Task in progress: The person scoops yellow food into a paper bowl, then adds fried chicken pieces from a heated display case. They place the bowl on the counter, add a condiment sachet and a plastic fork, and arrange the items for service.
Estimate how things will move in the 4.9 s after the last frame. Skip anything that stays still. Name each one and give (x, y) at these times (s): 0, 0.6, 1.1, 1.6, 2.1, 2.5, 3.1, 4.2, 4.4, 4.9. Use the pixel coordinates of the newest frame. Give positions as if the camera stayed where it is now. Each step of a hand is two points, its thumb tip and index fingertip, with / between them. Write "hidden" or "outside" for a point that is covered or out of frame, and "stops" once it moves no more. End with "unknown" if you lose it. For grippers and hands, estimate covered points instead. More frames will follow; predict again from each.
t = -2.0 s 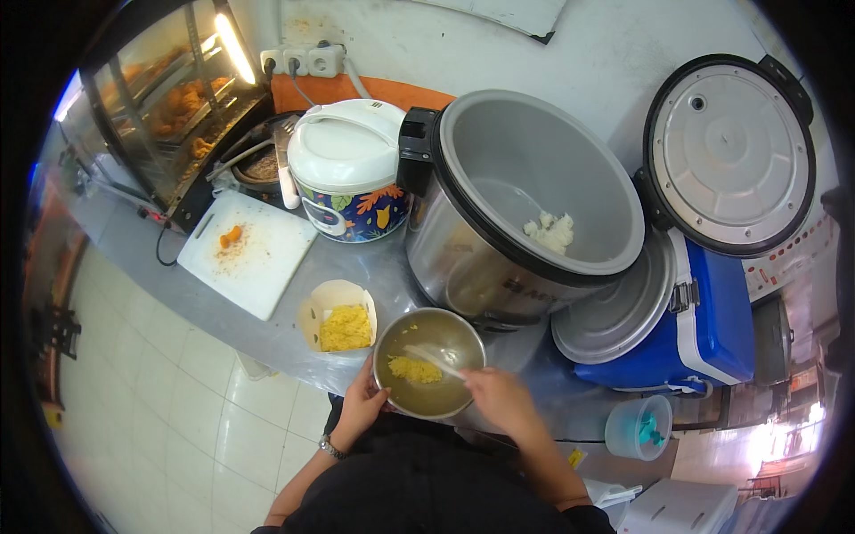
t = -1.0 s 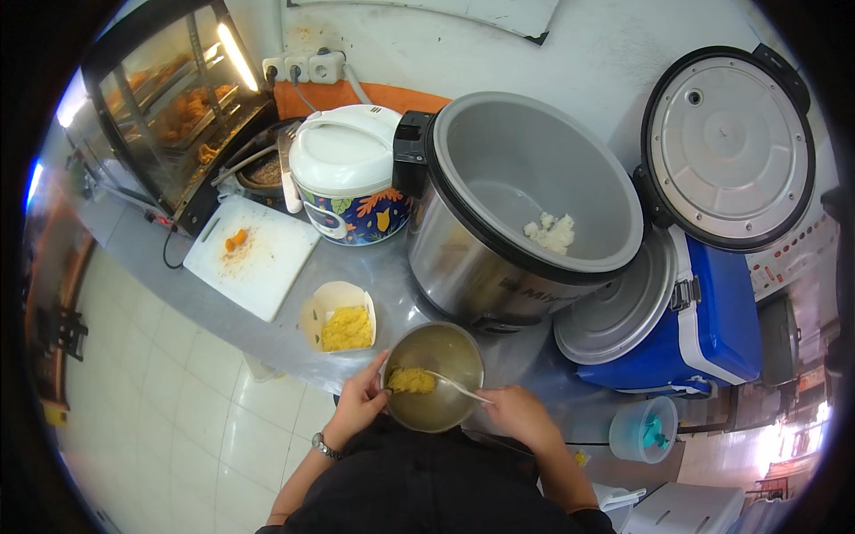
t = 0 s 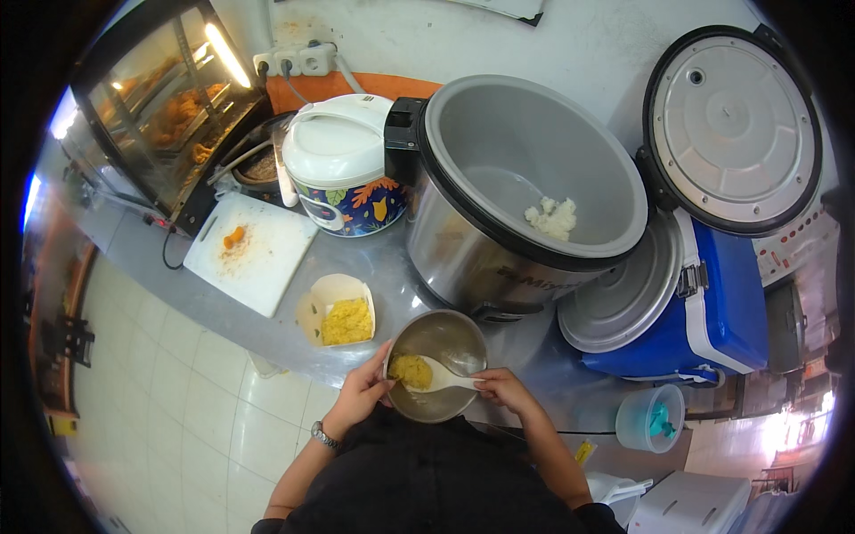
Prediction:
white plastic rice paddle: (441, 378) (455, 339) (363, 302) (451, 359) (434, 374) (456, 373) (428, 376) (431, 368) stops
scoop of yellow food: (410, 370) (436, 325) (339, 321) (339, 321) hidden hidden hidden hidden hidden hidden
left hand: (390, 384)/(387, 341) (382, 380)/(371, 341) (387, 386)/(379, 353) (394, 388)/(385, 350) (397, 391)/(391, 347) (388, 391)/(385, 347) (390, 401)/(389, 351) stops
right hand: (476, 383)/(466, 379) (496, 357)/(481, 347) (405, 332)/(403, 318) (480, 357)/(482, 354) (475, 373)/(470, 374) (487, 371)/(487, 371) (473, 374)/(465, 381) (474, 371)/(466, 376) (477, 369)/(468, 376) (479, 372)/(473, 378)

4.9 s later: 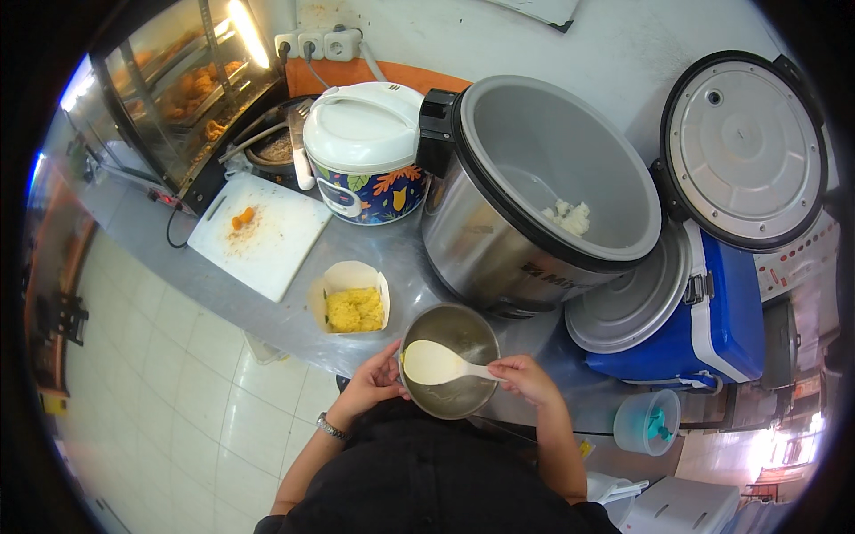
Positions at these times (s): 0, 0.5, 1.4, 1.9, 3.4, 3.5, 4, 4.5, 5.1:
steel mixing bowl: (450, 362) (466, 364) (462, 373) (468, 377) (458, 369) (458, 367) (461, 362) (465, 361) (472, 361)
white plastic rice paddle: (445, 364) (471, 350) (497, 351) (470, 345) (447, 345) (436, 346) (453, 350) (423, 355) (430, 360)
left hand: (403, 392)/(401, 339) (416, 388)/(418, 337) (412, 353)/(423, 291) (410, 359)/(423, 299) (391, 356)/(380, 288) (389, 356)/(377, 289) (384, 362)/(374, 297) (384, 368)/(376, 303) (382, 374)/(383, 306)
right hand: (489, 367)/(482, 372) (515, 365)/(506, 369) (540, 372)/(530, 370) (514, 375)/(508, 372) (474, 371)/(475, 361) (467, 369)/(465, 361) (481, 370)/(481, 365) (460, 375)/(450, 378) (471, 381)/(456, 382)

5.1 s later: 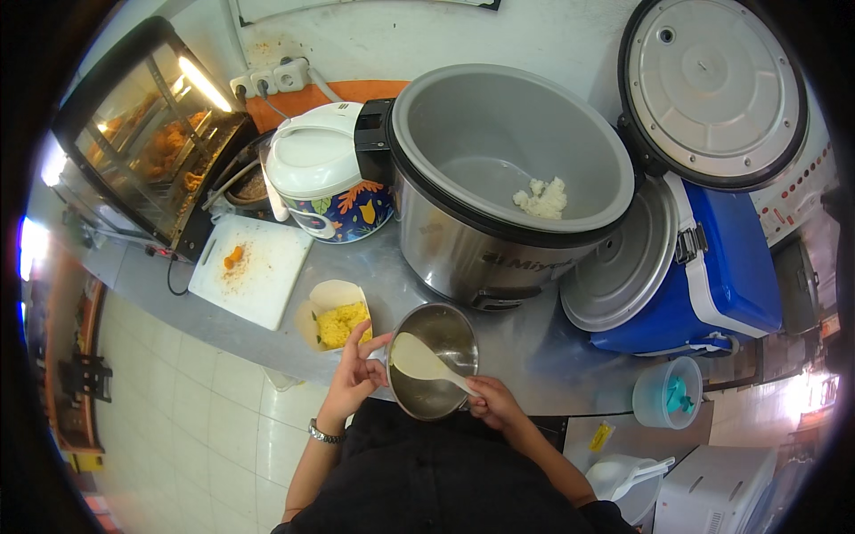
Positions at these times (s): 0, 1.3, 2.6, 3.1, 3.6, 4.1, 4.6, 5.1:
steel mixing bowl: (433, 362) (436, 359) (542, 360) stops
white plastic rice paddle: (426, 363) (440, 351) (312, 335) (316, 327) (331, 316) (331, 326) (332, 318) (332, 349)
paper bowl of yellow food: (335, 316) (335, 316) (335, 316) (346, 315) (356, 328) (363, 331) (362, 324) (369, 326)
left hand: (375, 384)/(365, 319) (378, 383)/(366, 324) (389, 395)/(400, 382) (362, 351)/(322, 299) (376, 361)/(334, 322) (389, 365)/(328, 325) (377, 359)/(342, 309) (400, 354)/(339, 338)
right hand: (469, 379)/(456, 382) (482, 375)/(467, 382) (342, 321)/(343, 319) (358, 303)/(359, 300) (395, 299)/(394, 291) (401, 328)/(397, 317) (394, 309)/(386, 301) (388, 360)/(396, 352)

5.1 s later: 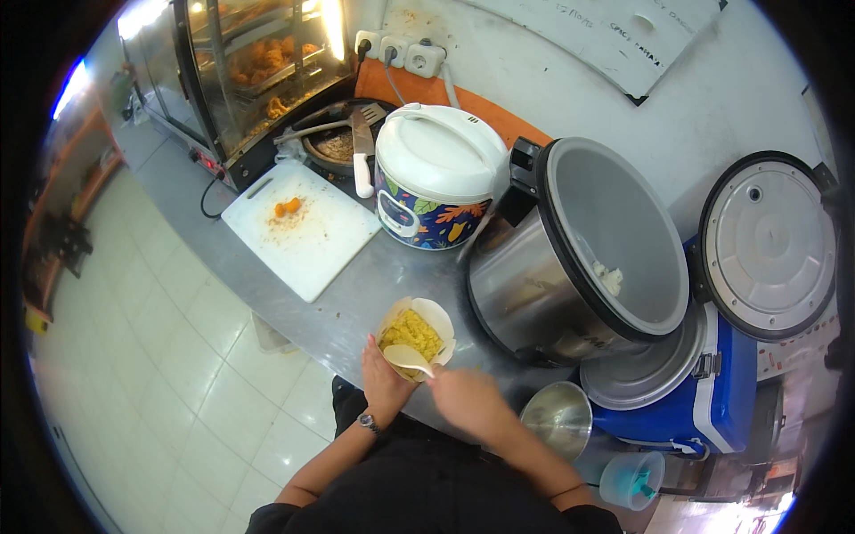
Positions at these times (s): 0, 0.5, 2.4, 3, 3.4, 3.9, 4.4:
white plastic rice paddle: (410, 359) (421, 340) (569, 434) (514, 417) (460, 397) (368, 355) (368, 355)
paper bowl of yellow food: (414, 338) (414, 339) (407, 361) (250, 337) (152, 297) (168, 188) (151, 156)
left hand: (424, 371)/(374, 336) (426, 370)/(373, 335) (405, 394)/(363, 340) (267, 386)/(226, 325) (168, 339)/(145, 284) (173, 224)/(168, 188) (147, 217)/(151, 209)
right hand: (431, 378)/(436, 372) (443, 351)/(446, 337) (587, 442)/(591, 429) (325, 362)/(319, 343) (187, 280)/(180, 291) (314, 167)/(311, 168) (232, 202)/(236, 210)

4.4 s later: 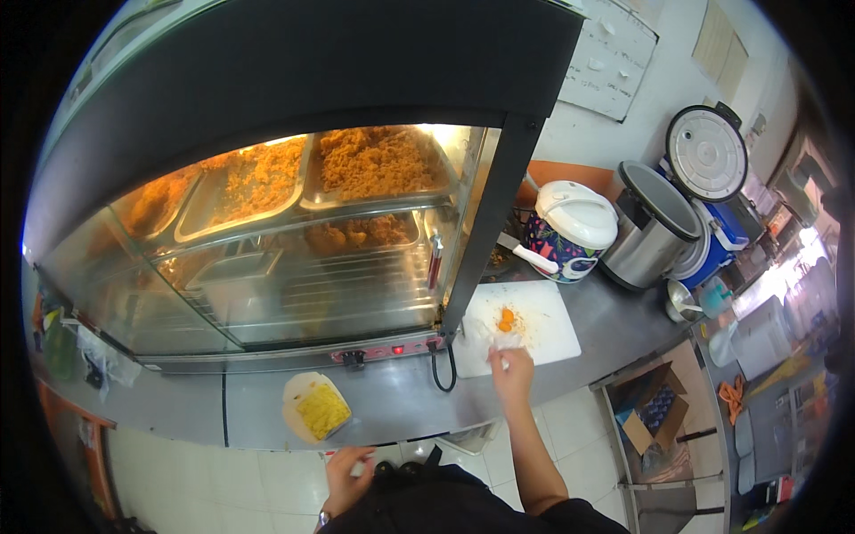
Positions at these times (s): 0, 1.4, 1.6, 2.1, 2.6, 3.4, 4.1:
sliding glass display door: (305, 247) (305, 247) (305, 247) (305, 247) (305, 247) (235, 268) (167, 271)
left hand: (371, 463)/(371, 451) (431, 352)/(429, 334) (432, 340)/(430, 323) (419, 415)/(430, 402) (294, 425)/(294, 420) (234, 404)/(229, 388) (240, 446)/(234, 438)
right hand: (489, 351)/(490, 356) (428, 299)/(405, 291) (430, 290)/(403, 279) (451, 307)/(437, 265) (308, 369)/(381, 301) (351, 290)/(350, 267) (427, 136)/(438, 132)

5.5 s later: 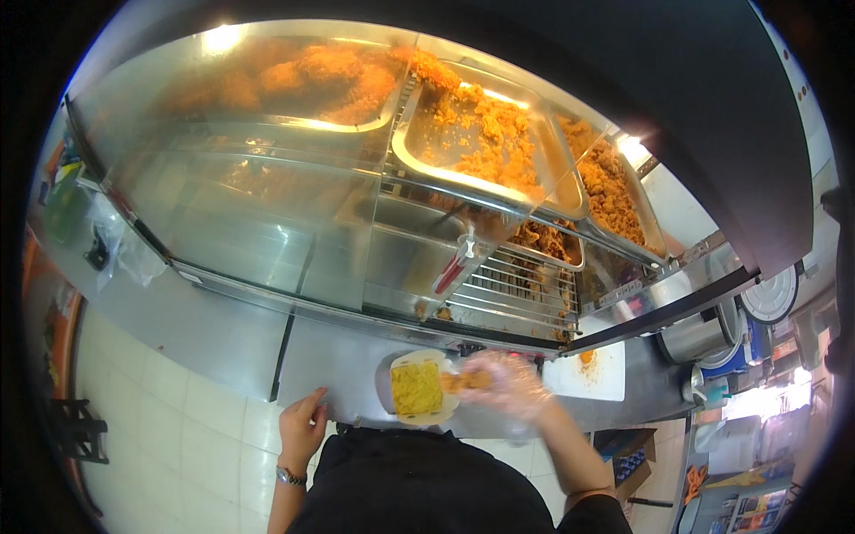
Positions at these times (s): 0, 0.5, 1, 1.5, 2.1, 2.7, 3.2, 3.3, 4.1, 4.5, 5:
handful of fried chicken pieces: (466, 380) (415, 400) (417, 401) (423, 409) (423, 409) (423, 409) (423, 409) (423, 409) (423, 409) (413, 412) (412, 412)
handful of fried chicken pieces: hidden hidden hidden hidden hidden (582, 191) (636, 211) (594, 325) (438, 393) (432, 404) (433, 405)
left hand: (322, 407)/(324, 390) (337, 418)/(341, 402) (331, 421)/(333, 406) (338, 423)/(340, 408) (334, 416)/(338, 399) (335, 417)/(340, 396) (330, 417)/(334, 401) (328, 420)/(331, 405) (344, 424)/(345, 406) (415, 419)/(398, 359) (412, 414)/(402, 360)
right hand: (462, 396)/(467, 373) (432, 409)/(415, 384) (433, 409)/(412, 381) (435, 395)/(431, 378) (636, 239)/(653, 215) (604, 182)/(612, 160) (663, 226)/(644, 210) (628, 312)/(602, 303) (434, 401)/(438, 388) (422, 408)/(422, 398) (433, 414)/(434, 412)

